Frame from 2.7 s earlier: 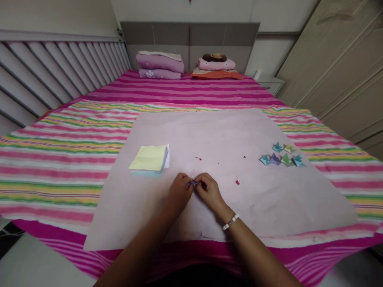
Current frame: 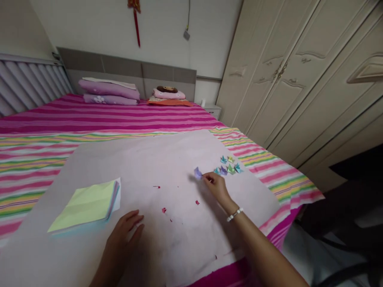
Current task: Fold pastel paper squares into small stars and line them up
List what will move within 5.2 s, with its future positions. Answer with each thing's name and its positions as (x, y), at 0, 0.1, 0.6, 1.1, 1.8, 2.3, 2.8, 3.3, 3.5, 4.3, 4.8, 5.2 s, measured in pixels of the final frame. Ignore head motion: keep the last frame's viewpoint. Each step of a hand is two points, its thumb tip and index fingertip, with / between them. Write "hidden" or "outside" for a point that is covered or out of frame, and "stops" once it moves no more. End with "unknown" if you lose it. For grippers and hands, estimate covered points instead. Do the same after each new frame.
purple folded paper star: (198, 174) (210, 167) (187, 190) (169, 207) (168, 206) (170, 205) (205, 165) (217, 160) stops
left hand: (139, 224)/(142, 218) (140, 226)/(142, 220) (157, 212)/(160, 208) (161, 209)/(167, 205) (164, 207)/(166, 202) (164, 206)/(169, 206) (159, 213)/(162, 208) (155, 223)/(159, 219) (154, 226)/(158, 221) (141, 229)/(144, 224) (104, 231)/(105, 224) (104, 216)/(102, 210)
right hand: (204, 177)/(201, 178) (215, 168)/(213, 171) (196, 193)/(191, 194) (176, 210)/(172, 211) (177, 211)/(173, 212) (175, 211)/(171, 212) (211, 169)/(207, 168) (222, 163)/(219, 162) (220, 163)/(217, 163) (172, 208)/(166, 208) (153, 223)/(146, 224) (153, 224)/(147, 225)

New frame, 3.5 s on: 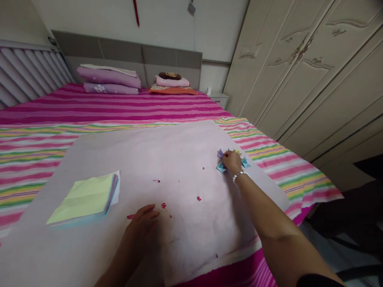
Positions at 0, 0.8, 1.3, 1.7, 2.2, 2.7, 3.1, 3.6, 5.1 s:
yellow paper square: (84, 197) (84, 197) (84, 197) (84, 197) (84, 197) (84, 197) (84, 197) (82, 198) (138, 245)
left hand: (154, 220)/(158, 215) (140, 223)/(144, 218) (103, 224)/(105, 217) (103, 209)/(101, 203) (108, 206)/(97, 197) (103, 208)/(99, 199) (103, 208)/(100, 199) (102, 208)/(102, 198) (127, 247)/(135, 229)
right hand: (225, 157)/(222, 156) (172, 203)/(166, 203) (153, 217)/(146, 218) (153, 218)/(146, 219) (152, 219)/(146, 219) (121, 208)/(111, 203) (118, 209)/(111, 205) (117, 209)/(105, 200) (158, 223)/(154, 216)

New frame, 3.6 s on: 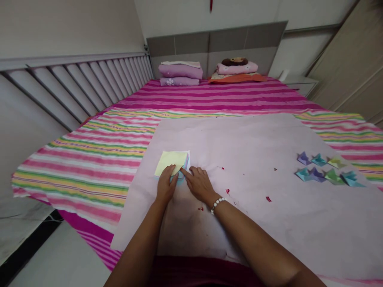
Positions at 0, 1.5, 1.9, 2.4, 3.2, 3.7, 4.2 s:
yellow paper square: (171, 162) (229, 209) (223, 207) (224, 202) (217, 198) (216, 199) (220, 205)
left hand: (178, 173)/(177, 166) (205, 207)/(209, 197) (205, 207)/(204, 195) (206, 198)/(203, 192) (215, 192)/(215, 190) (214, 194)/(215, 189) (223, 207)/(221, 198)
right hand: (187, 178)/(180, 169) (235, 201)/(226, 194) (248, 201)/(239, 185) (236, 199)/(239, 200) (230, 201)/(230, 188) (236, 213)/(231, 197) (230, 219)/(224, 212)

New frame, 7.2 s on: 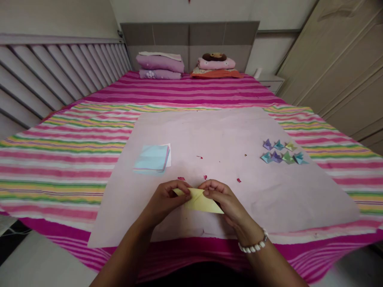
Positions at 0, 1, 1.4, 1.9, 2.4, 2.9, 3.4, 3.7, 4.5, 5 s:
yellow paper square: (198, 200) (199, 196) (199, 190) (201, 196) (204, 204) (202, 195) (203, 196) (202, 196) (199, 193) (196, 187)
left hand: (192, 195)/(188, 196) (189, 183)/(188, 185) (198, 190)/(196, 187) (197, 192)/(197, 200) (197, 195)/(200, 186) (198, 194)/(198, 192) (198, 195)/(191, 186) (195, 194)/(192, 189) (192, 187)/(190, 185) (195, 191)/(196, 187)
right hand: (203, 192)/(201, 189) (200, 194)/(200, 190) (199, 189)/(202, 191) (204, 182)/(201, 181) (210, 186)/(208, 183) (207, 181)/(207, 185) (211, 178)/(212, 174) (210, 184)/(208, 178) (200, 193)/(200, 182) (198, 191)/(202, 174)

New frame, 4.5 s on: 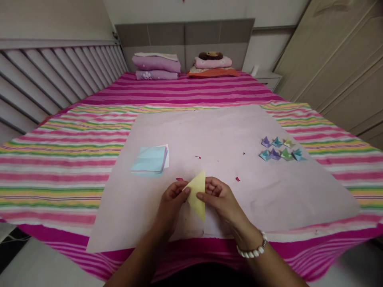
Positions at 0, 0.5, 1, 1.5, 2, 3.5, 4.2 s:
left hand: (190, 188)/(188, 186) (193, 192)/(194, 188) (194, 191)/(197, 192) (195, 192)/(195, 191) (192, 190)/(194, 189) (191, 194)/(190, 183) (192, 191)/(195, 185)
right hand: (197, 194)/(198, 183) (195, 192)/(199, 175) (202, 185)/(198, 182) (203, 188)/(201, 183) (202, 195)/(200, 184) (202, 190)/(198, 191) (207, 188)/(202, 186)

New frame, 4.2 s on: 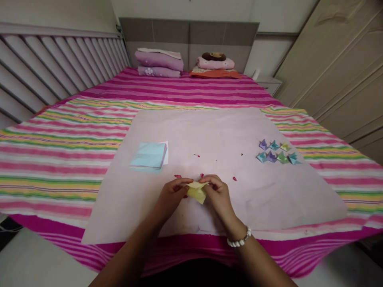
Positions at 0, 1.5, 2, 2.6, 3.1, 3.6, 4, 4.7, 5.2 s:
yellow paper square: (197, 191) (191, 184) (192, 177) (193, 180) (195, 181) (194, 181) (194, 184) (193, 181) (193, 180)
left hand: (190, 188)/(193, 182) (188, 174)/(193, 182) (191, 184)/(179, 172) (191, 186)/(182, 179) (189, 188)/(190, 188) (190, 189)/(189, 186) (187, 184)/(193, 185) (195, 184)/(180, 187) (193, 184)/(190, 179)
right hand: (205, 186)/(200, 183) (190, 194)/(193, 200) (198, 189)/(203, 170) (204, 187)/(206, 186) (205, 186)/(210, 185) (204, 187)/(202, 184) (204, 186)/(202, 187) (194, 184)/(202, 162) (201, 180)/(201, 177)

